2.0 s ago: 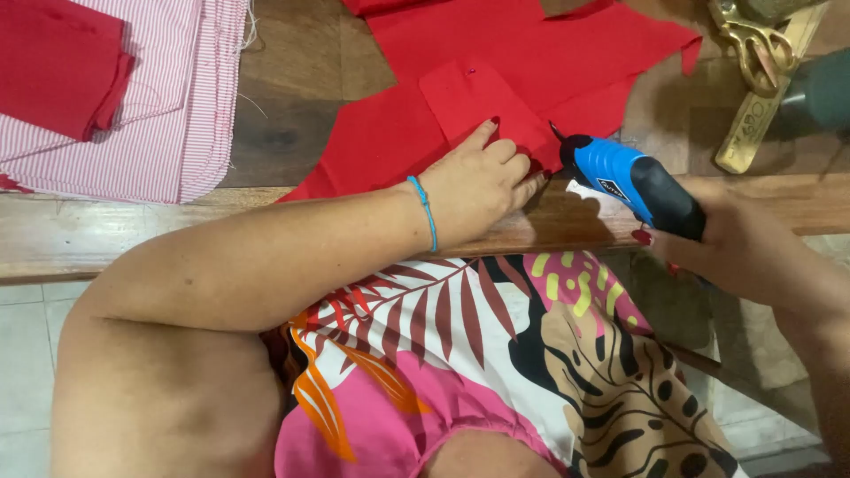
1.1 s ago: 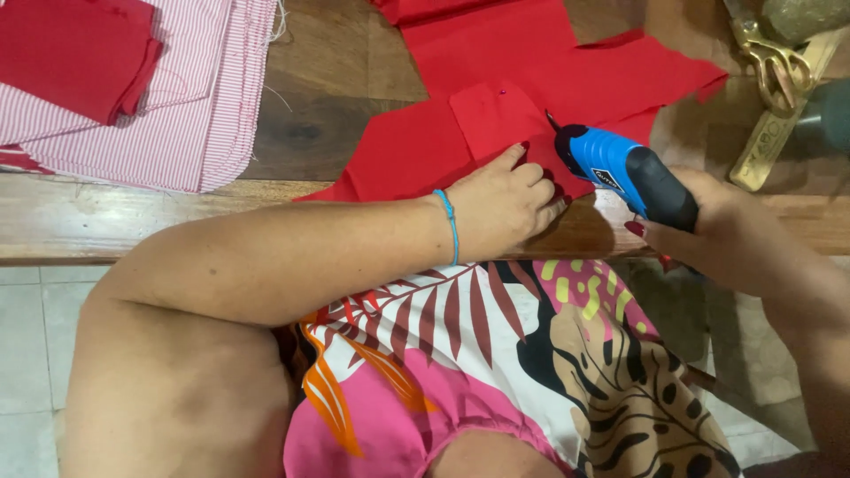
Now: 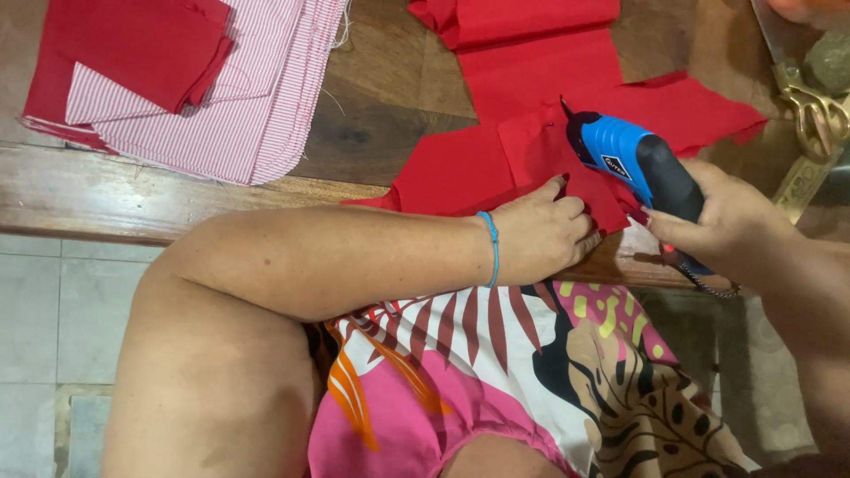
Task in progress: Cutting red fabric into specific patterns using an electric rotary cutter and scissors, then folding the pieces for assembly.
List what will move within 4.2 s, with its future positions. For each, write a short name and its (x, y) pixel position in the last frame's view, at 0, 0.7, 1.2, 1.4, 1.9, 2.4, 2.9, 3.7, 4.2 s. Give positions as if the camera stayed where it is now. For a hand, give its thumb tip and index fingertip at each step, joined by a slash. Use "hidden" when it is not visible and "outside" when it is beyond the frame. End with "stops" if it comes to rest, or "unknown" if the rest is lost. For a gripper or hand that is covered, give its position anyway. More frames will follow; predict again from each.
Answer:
blue and black electric cutter: (635, 159) (646, 146) (646, 122) (648, 120) (647, 112) (647, 104) (642, 103) (608, 108) (589, 110)
left hand: (569, 247)/(601, 233) (564, 253)/(598, 237) (577, 269)/(603, 236) (569, 266)/(602, 238) (563, 285)/(600, 237) (554, 284)/(596, 240) stops
right hand: (643, 221)/(658, 205) (667, 201)/(664, 173) (701, 173)/(680, 120) (691, 167)/(684, 116) (700, 140)/(674, 103) (678, 135)/(677, 89) (676, 128)/(676, 89) (643, 120)/(648, 85) (622, 123)/(622, 83)

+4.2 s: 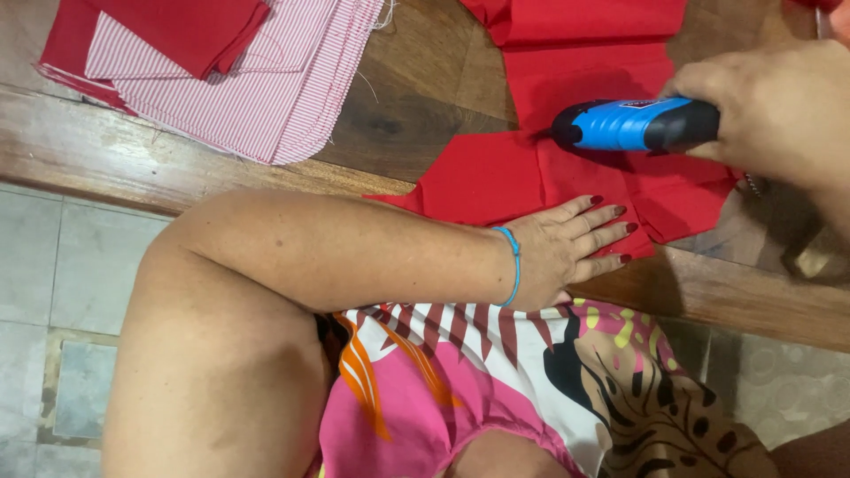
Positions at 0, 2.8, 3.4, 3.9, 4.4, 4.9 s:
blue and black electric cutter: (634, 125) (787, 303) (722, 319) (713, 320) (714, 317) (721, 314)
small four-sided red fabric piece: (588, 182) (707, 168) (684, 169) stops
pointed red fabric scrap: hidden (613, 171) (590, 183) stops
left hand: (570, 302)/(624, 260) (705, 260)/(745, 214) (610, 322)/(660, 261) (608, 322)/(655, 263) (607, 321)/(648, 265) (603, 325)/(639, 262)
right hand: (667, 144)/(674, 101) (756, 337)/(791, 309) (721, 362)/(748, 340) (709, 364)/(742, 341) (705, 361)/(742, 343) (713, 357)/(750, 318)

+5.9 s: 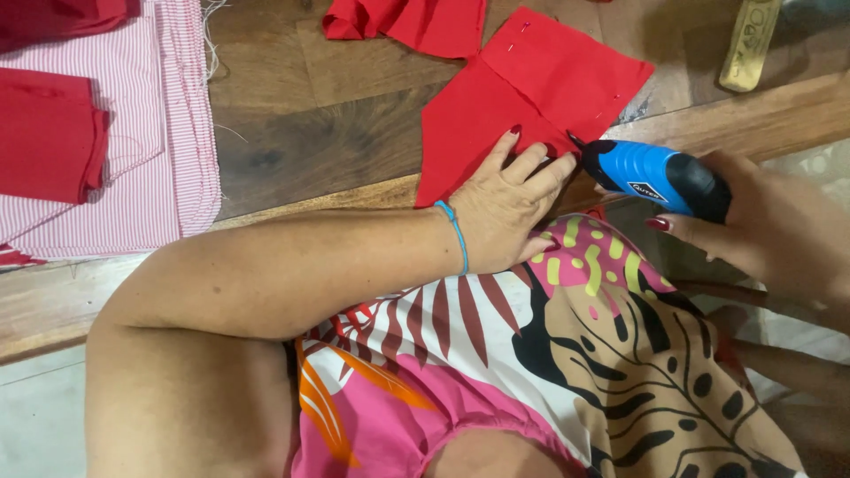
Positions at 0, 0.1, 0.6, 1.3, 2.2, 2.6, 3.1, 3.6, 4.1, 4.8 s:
blue and black electric cutter: (653, 178) (652, 177) (644, 166) (617, 143) (565, 99) (543, 75) (664, 79) (669, 22) outside outside
small four-sided red fabric piece: (567, 73) (567, 73) (567, 73) (567, 73) (567, 73) (567, 73) (567, 73) (567, 73) (567, 73) (485, 100)
pointed red fabric scrap: (470, 126) (468, 126) (465, 127) (457, 128) (450, 134) (447, 130) (405, 110) (399, 101) (409, 50) outside
left hand: (554, 250)/(564, 170) (555, 249)/(562, 172) (553, 249)/(559, 175) (555, 248)/(553, 179) (556, 231)/(562, 193) (546, 229)/(570, 190) (521, 200)/(507, 161) (440, 16)/outside (485, 0)/outside (533, 14)/(519, 55)
right hand: (665, 223)/(692, 176) (664, 221)/(695, 178) (658, 219)/(687, 175) (634, 191)/(666, 175) (577, 145)/(609, 103) (557, 124)/(589, 84) (662, 132)/(700, 122) unknown

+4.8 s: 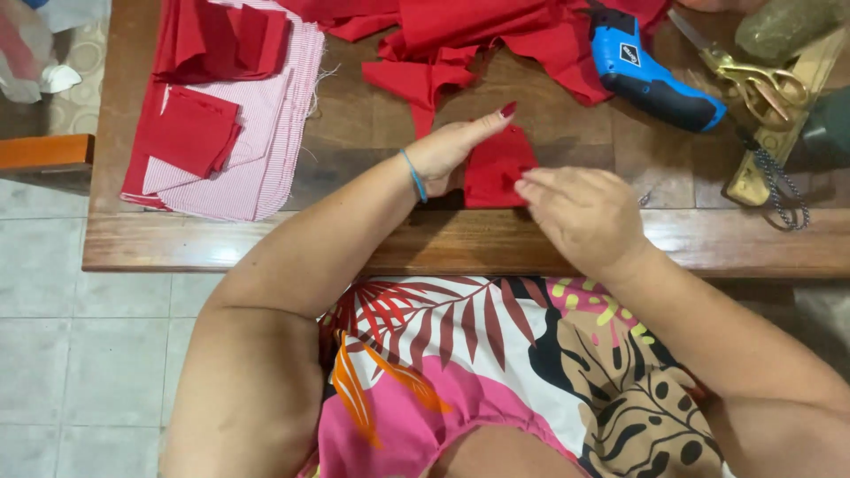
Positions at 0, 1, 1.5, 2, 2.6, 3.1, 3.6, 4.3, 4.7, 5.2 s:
small four-sided red fabric piece: (499, 167) (489, 141) (486, 140) (462, 109) (511, 90) (480, 105) (494, 121) (513, 155) (505, 219) (490, 163)
left hand: (525, 112)/(527, 138) (472, 79)/(466, 94) (470, 78)/(466, 95) (428, 43)/(441, 40) (498, 132)/(509, 128) (485, 110)/(500, 100) (496, 130)/(499, 124) (502, 180)/(515, 157) (462, 233)/(478, 214) (443, 140)/(452, 117)
right hand: (526, 201)/(519, 189) (550, 43)/(556, 46) outside (476, 132)/(471, 117) (506, 97)/(511, 37) (506, 102)/(509, 88) outside (604, 17)/outside (509, 175)/(462, 141) (505, 145)/(501, 135)

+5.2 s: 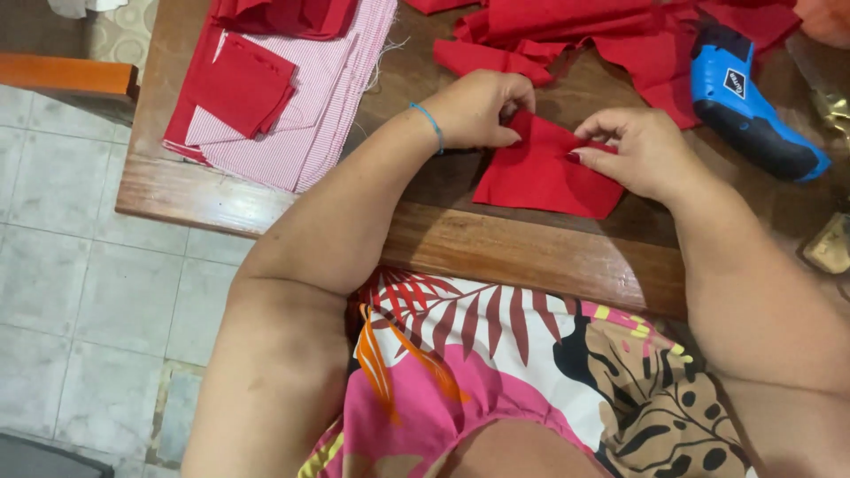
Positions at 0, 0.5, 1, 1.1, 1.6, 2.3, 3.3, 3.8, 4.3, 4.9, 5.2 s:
blue and black electric cutter: (746, 109) (746, 109) (746, 109) (746, 109) (746, 109) (746, 109) (746, 109) (746, 109) (746, 109) (746, 109) (754, 90)
small four-sided red fabric piece: (549, 170) (556, 165) (554, 167) (553, 166) (561, 157) (476, 17) outside hidden hidden (574, 212) (582, 229)
left hand: (510, 140)/(526, 118) (513, 135)/(522, 105) (518, 132)/(517, 106) (520, 135)/(521, 109) (525, 129)/(530, 134) outside outside unknown
right hand: (577, 158)/(575, 147) (586, 154)/(588, 144) (590, 153)/(586, 143) (592, 152)/(586, 142) (594, 144)/(598, 129) (575, 161)/(566, 142) (581, 159)/(571, 146) (588, 157)/(576, 145) (592, 147)/(598, 103) (576, 196)/(580, 172) (728, 127)/(767, 77)

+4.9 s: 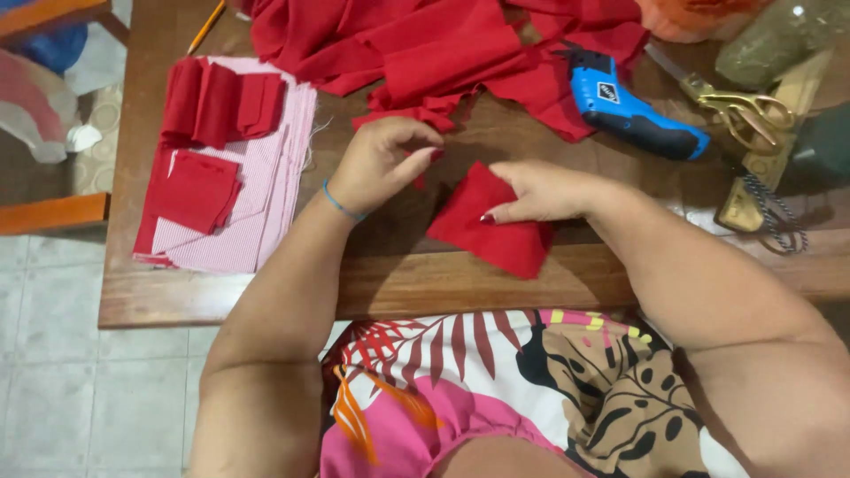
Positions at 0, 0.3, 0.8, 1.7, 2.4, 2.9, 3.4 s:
blue and black electric cutter: (624, 109) (607, 87) (632, 70) (665, 24) (590, 67) (586, 66) (614, 82)
small four-sided red fabric piece: (494, 223) (506, 237) stops
large red fabric sheet: (449, 48) (449, 48) (449, 48) (454, 50) (456, 123) (466, 122) (466, 122)
pointed red fabric scrap: (405, 117) (385, 122) (369, 101) (345, 184) (345, 184) (371, 159) (336, 153)
left hand: (436, 153)/(445, 141) (432, 155)/(438, 118) (366, 120)/(389, 101) (551, 145)/(548, 73) (471, 232)/(482, 183) (373, 173)/(355, 164) (331, 173)/(330, 149)
right hand: (484, 209)/(485, 188) (593, 121)/(609, 75) (621, 107)/(636, 70) (645, 57)/(690, 17) (583, 107)/(612, 78) (579, 97)/(595, 50) (721, 116)/(704, 100)

